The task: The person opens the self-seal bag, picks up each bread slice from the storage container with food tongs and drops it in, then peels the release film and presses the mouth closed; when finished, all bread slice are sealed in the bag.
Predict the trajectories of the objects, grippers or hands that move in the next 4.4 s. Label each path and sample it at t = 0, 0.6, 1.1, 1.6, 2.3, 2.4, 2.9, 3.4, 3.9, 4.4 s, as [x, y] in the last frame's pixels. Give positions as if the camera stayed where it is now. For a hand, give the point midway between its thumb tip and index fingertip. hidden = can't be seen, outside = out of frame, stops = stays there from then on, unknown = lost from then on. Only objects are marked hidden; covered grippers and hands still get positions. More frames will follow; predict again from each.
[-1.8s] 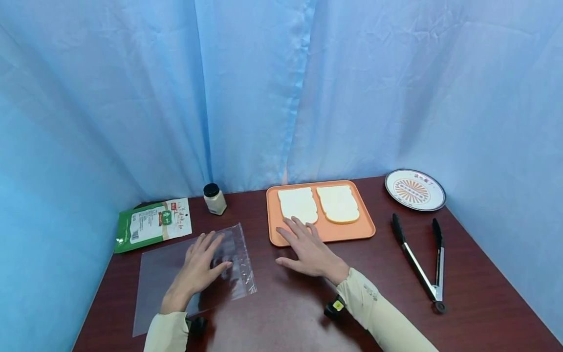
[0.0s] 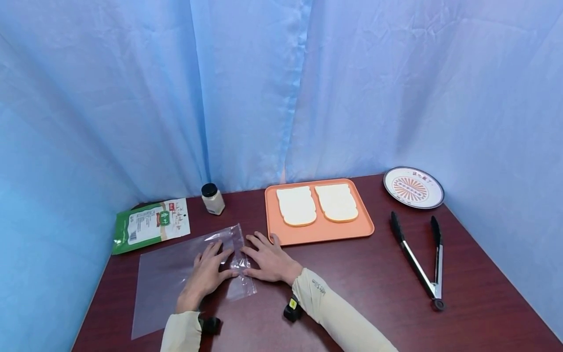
left hand: [241, 258] [239, 256] [237, 257] [235, 252] stops

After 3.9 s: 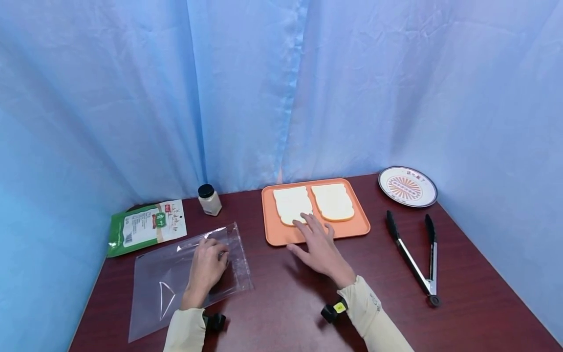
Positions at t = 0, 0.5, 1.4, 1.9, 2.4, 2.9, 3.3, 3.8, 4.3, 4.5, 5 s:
right hand: [294, 232] [334, 227] [403, 227] [419, 236] [420, 241] [420, 242] [420, 245] [422, 247] [423, 248] [424, 246] [427, 241]

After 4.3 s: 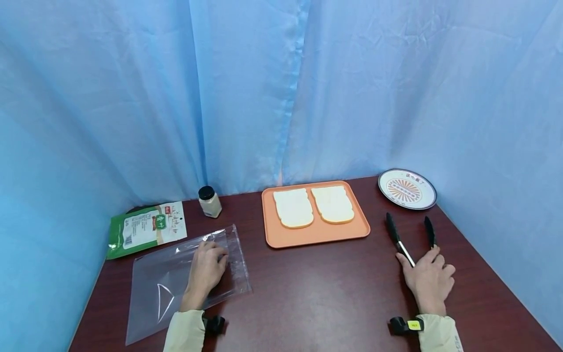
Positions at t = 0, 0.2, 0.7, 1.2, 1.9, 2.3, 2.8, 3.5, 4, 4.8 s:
black-tipped metal food tongs: [419, 259] [421, 259] [426, 255] [409, 250] [378, 250] [367, 248] [360, 246] [362, 247] [367, 247] [380, 250]
right hand: [423, 250] [424, 248] [427, 243] [407, 238] [375, 237] [365, 237] [358, 235] [359, 236] [364, 238] [376, 245]

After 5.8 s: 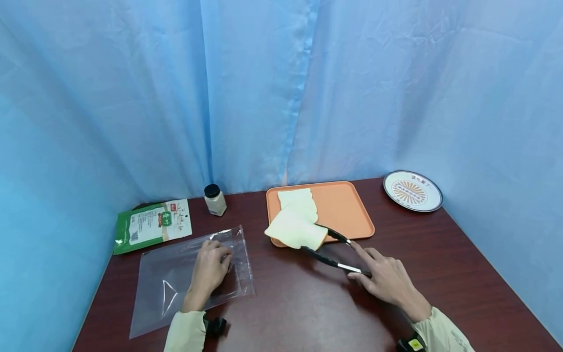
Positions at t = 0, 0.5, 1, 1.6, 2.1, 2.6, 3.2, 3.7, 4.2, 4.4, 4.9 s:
black-tipped metal food tongs: [355, 258] [339, 261] [328, 265] [317, 263] [309, 261] [300, 260] [293, 260] [288, 260] [285, 260] [283, 260] [280, 261]
white bread slice: [296, 232] [278, 241] [267, 252] [259, 259] [252, 263] [244, 266] [237, 268] [232, 268] [230, 269] stops
right hand: [353, 257] [339, 261] [328, 265] [320, 263] [312, 260] [305, 259] [299, 260] [295, 259] [291, 260] stops

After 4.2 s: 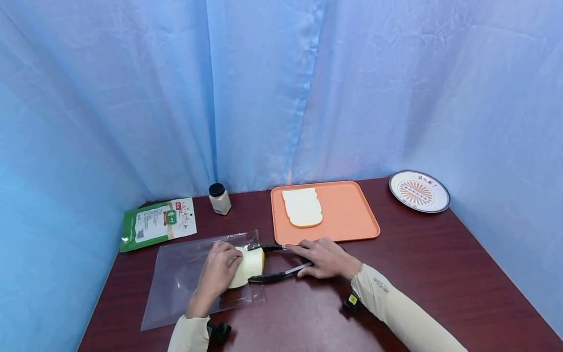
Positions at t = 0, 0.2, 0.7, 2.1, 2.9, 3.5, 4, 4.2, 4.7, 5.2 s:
black-tipped metal food tongs: [289, 260] [288, 260] [285, 260] [273, 261] [270, 262] [270, 263] [264, 262] [262, 262] stops
white bread slice: [234, 268] [232, 268] [230, 269] [219, 272] [215, 275] [214, 278] [208, 276] [207, 275] [203, 274] [201, 275]
right hand: [296, 260] [295, 260] [291, 260] [279, 260] [277, 263] [277, 264] [272, 263] [270, 263] [266, 262] [264, 263]

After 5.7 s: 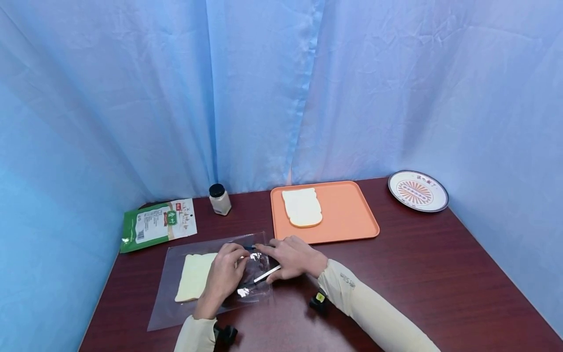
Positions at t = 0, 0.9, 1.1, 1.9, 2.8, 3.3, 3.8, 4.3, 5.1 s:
black-tipped metal food tongs: [261, 262] [292, 258] [305, 254] [335, 246] [325, 249] [322, 249] [324, 248] [329, 247] [338, 246]
right hand: [265, 263] [293, 259] [305, 254] [336, 239] [328, 245] [322, 246] [322, 247] [329, 243] [337, 242]

